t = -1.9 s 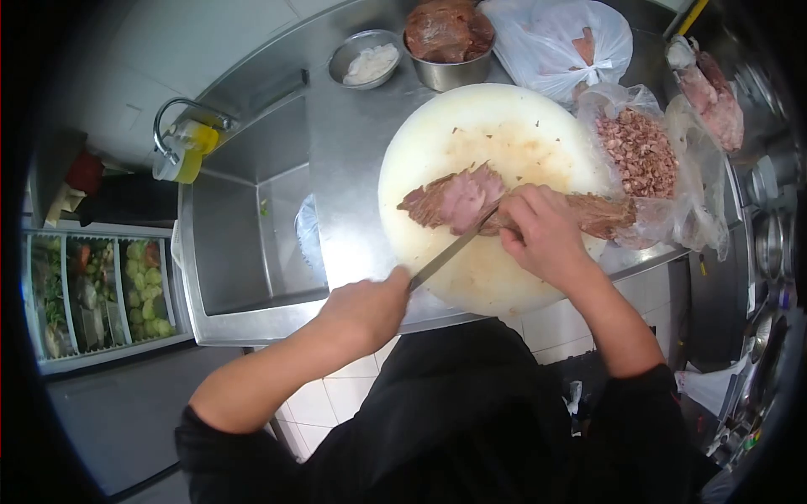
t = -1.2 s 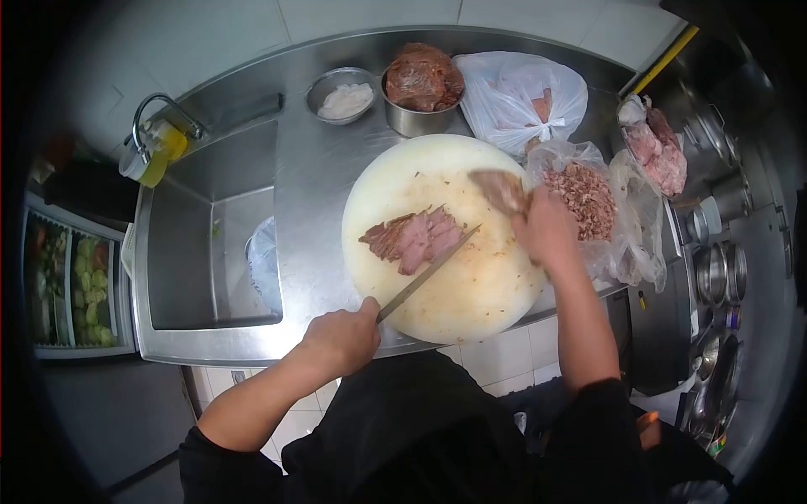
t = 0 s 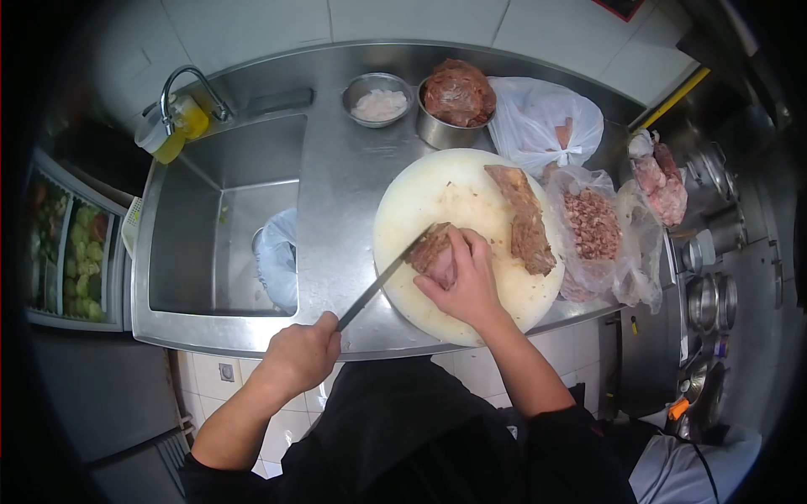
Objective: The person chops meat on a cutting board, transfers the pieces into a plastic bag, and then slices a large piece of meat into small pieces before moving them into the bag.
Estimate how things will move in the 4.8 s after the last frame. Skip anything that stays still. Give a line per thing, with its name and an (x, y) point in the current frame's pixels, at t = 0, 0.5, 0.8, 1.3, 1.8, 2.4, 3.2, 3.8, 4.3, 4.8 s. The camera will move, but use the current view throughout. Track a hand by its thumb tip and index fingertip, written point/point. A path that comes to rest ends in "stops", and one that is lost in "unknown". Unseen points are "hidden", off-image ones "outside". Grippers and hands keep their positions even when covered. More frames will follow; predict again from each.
long kitchen knife with yellow handle: (376, 286) (373, 288) (358, 302) (366, 339) (383, 344) (380, 309) (421, 267) (434, 257) (434, 268) (426, 291)
pile of cut meat pieces: (436, 255) (443, 269) (453, 272) (453, 274) (453, 276) (439, 275) (438, 270) stops
left hand: (336, 337)/(325, 332) (329, 337)/(320, 334) (316, 349)/(306, 347) (325, 397)/(318, 394) (347, 404)/(339, 401) (350, 371)/(341, 369) (361, 325)/(358, 316) (391, 305)/(382, 301) (392, 326)/(382, 319) (386, 352)/(377, 347)
right hand: (421, 280)/(453, 229) (450, 256)/(465, 228) (463, 240)/(452, 232) (447, 237)/(443, 237) (446, 254)/(439, 252) (443, 287)/(438, 259) (437, 272)/(440, 259) (449, 273)/(449, 261) stops

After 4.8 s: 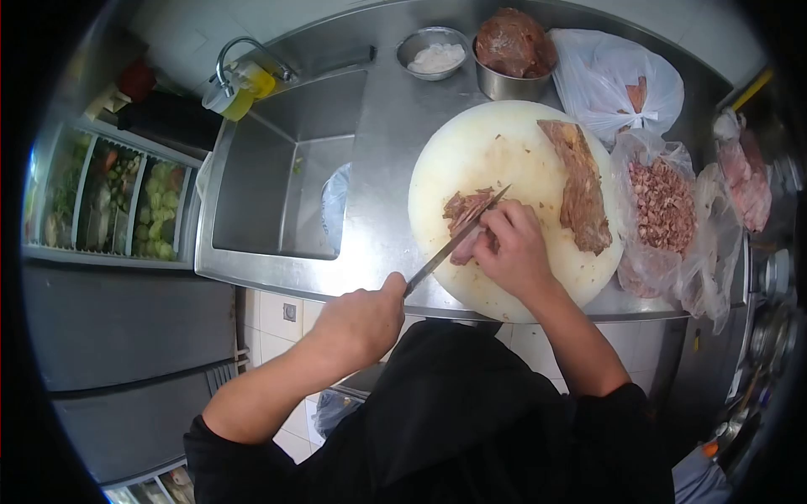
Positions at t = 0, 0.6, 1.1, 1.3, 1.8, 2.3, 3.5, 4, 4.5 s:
long kitchen knife with yellow handle: (448, 248) (454, 250) (462, 255) (485, 230) (464, 245) (481, 239) (500, 240) (497, 251) (486, 273)
pile of cut meat pieces: (470, 226) (469, 225) (476, 226) (477, 225) (479, 230) (485, 223) stops
left hand: (392, 305)/(386, 299) (409, 300)/(398, 295) (414, 304)/(405, 298) (443, 276)/(432, 270) (414, 304)/(401, 300) (425, 302)/(413, 294) (449, 288)/(443, 281) (451, 301)/(435, 298) (447, 320)/(428, 316)
right hand: (486, 234)/(486, 221) (489, 232)/(489, 225) (503, 244)/(502, 233) (505, 246)/(503, 235) (506, 239)/(505, 217) (508, 249)/(513, 236) (514, 254)/(518, 243) (518, 257)/(520, 250) (517, 257)/(519, 254)

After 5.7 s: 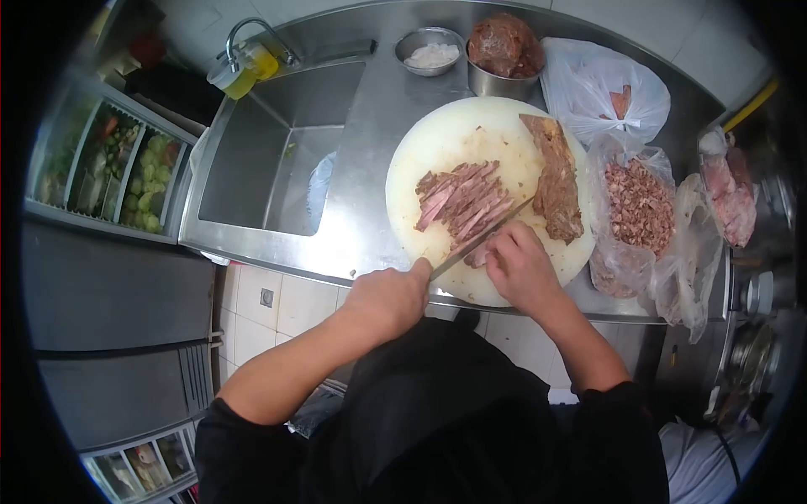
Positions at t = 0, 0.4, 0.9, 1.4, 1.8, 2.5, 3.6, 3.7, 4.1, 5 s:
long kitchen knife with yellow handle: (472, 244) (458, 262) (443, 257) (421, 219) (437, 201) (389, 143) (320, 230) (323, 228) (314, 268) (388, 211)
left hand: (422, 288)/(410, 281) (406, 303)/(393, 296) (386, 298)/(374, 292) (369, 263)/(350, 255) (362, 230)/(353, 211) (334, 168)/(332, 159) (279, 281)/(271, 273) (287, 290)/(280, 284) (300, 328)/(291, 324) (344, 248)/(348, 230)
right hand: (495, 256)/(497, 251) (493, 259)/(496, 257) (511, 250)/(511, 239) (530, 255)/(540, 231) outside (438, 483)/(444, 485) (441, 205)/(432, 188) (435, 231)/(425, 219) (426, 213)/(417, 202) (448, 253)/(429, 177)

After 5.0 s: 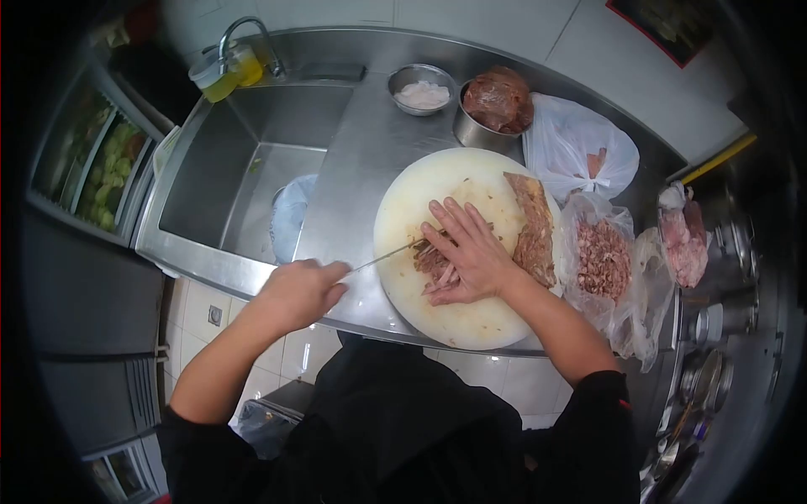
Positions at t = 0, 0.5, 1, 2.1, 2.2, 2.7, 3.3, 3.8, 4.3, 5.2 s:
long kitchen knife with yellow handle: (381, 258) (304, 223) (375, 215) (399, 225) (404, 218) (415, 228) (408, 235) (408, 240) (426, 241) (418, 251)
left hand: (335, 292)/(338, 273) (260, 272)/(263, 267) (322, 238)/(325, 222) (343, 256)/(336, 248) (344, 251)/(337, 244) (339, 248)/(338, 240) (336, 249)/(341, 243) (345, 254)/(341, 246) (369, 256)/(361, 248) (356, 267)/(348, 255)
right hand: (433, 301)/(423, 227) (421, 260)/(449, 234) (456, 231)/(490, 224) (439, 238)/(462, 229) (439, 239)/(460, 230) (440, 238)/(450, 235) (445, 240)/(453, 234) (452, 246)/(458, 236) (451, 244)/(455, 246) (458, 254)/(461, 249)

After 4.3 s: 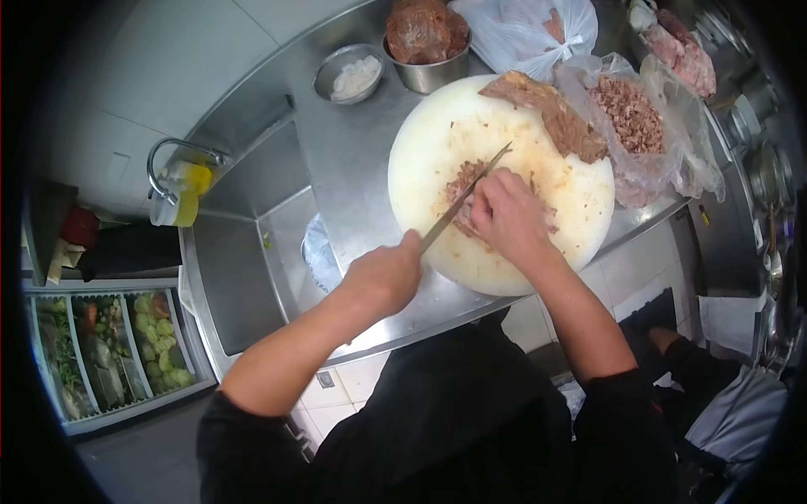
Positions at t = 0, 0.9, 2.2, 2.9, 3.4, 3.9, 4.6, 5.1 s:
long kitchen knife with yellow handle: (454, 210) (453, 226) (474, 200) (472, 240) (479, 243) (502, 226) (507, 225) (492, 232)
pile of cut meat pieces: (479, 199) (479, 199) (483, 200) (482, 203) (483, 202) (488, 206) (495, 211) (495, 211)
left hand: (412, 261)/(400, 258) (407, 282)/(393, 275) (430, 245)/(418, 246) (415, 301)/(410, 292) (437, 294)/(425, 286) (458, 281)/(447, 273) (466, 275)/(450, 270) (449, 303)/(432, 302)
right hand: (479, 198)/(484, 197) (492, 202)/(492, 196) (509, 197)/(527, 179) (513, 218)/(512, 210) (514, 220)/(514, 213) (521, 225)/(522, 220) (587, 176)/(581, 173) (597, 202)/(600, 202)

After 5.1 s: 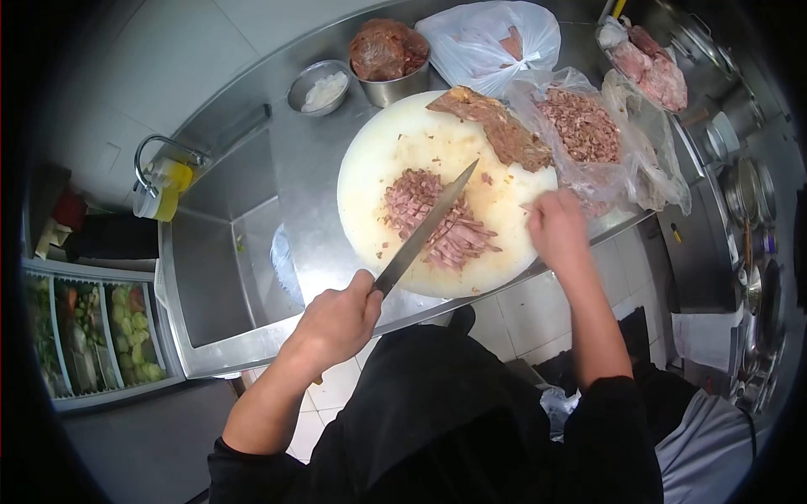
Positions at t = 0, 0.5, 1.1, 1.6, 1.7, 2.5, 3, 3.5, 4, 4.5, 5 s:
long kitchen knife with yellow handle: (420, 234) (419, 267) (453, 235) (461, 231) (461, 230) (474, 239) (485, 244) (433, 227) (430, 280) (425, 255) (372, 222)
pile of cut meat pieces: (435, 218) (435, 218) (435, 218) (435, 218) (435, 218) (435, 218) (435, 218) (435, 218) (435, 218) (435, 218) (419, 196)
left hand: (375, 297)/(362, 296) (370, 327)/(361, 320) (411, 289)/(401, 283) (427, 279)/(416, 273) (418, 284)/(410, 277) (441, 286)/(429, 280) (442, 292)/(427, 285) (387, 274)/(373, 271) (377, 331)/(365, 324) (371, 298)/(360, 293) (339, 271)/(330, 269)
right hand: (538, 210)/(540, 210) (466, 241)/(465, 228) (468, 244)/(467, 232) (476, 252)/(479, 242) (475, 253)/(479, 243) (484, 257)/(486, 252) (494, 263)/(497, 259) (493, 262)/(492, 247) (499, 265)/(502, 247) (474, 273)/(500, 237) (383, 228)/(413, 167)

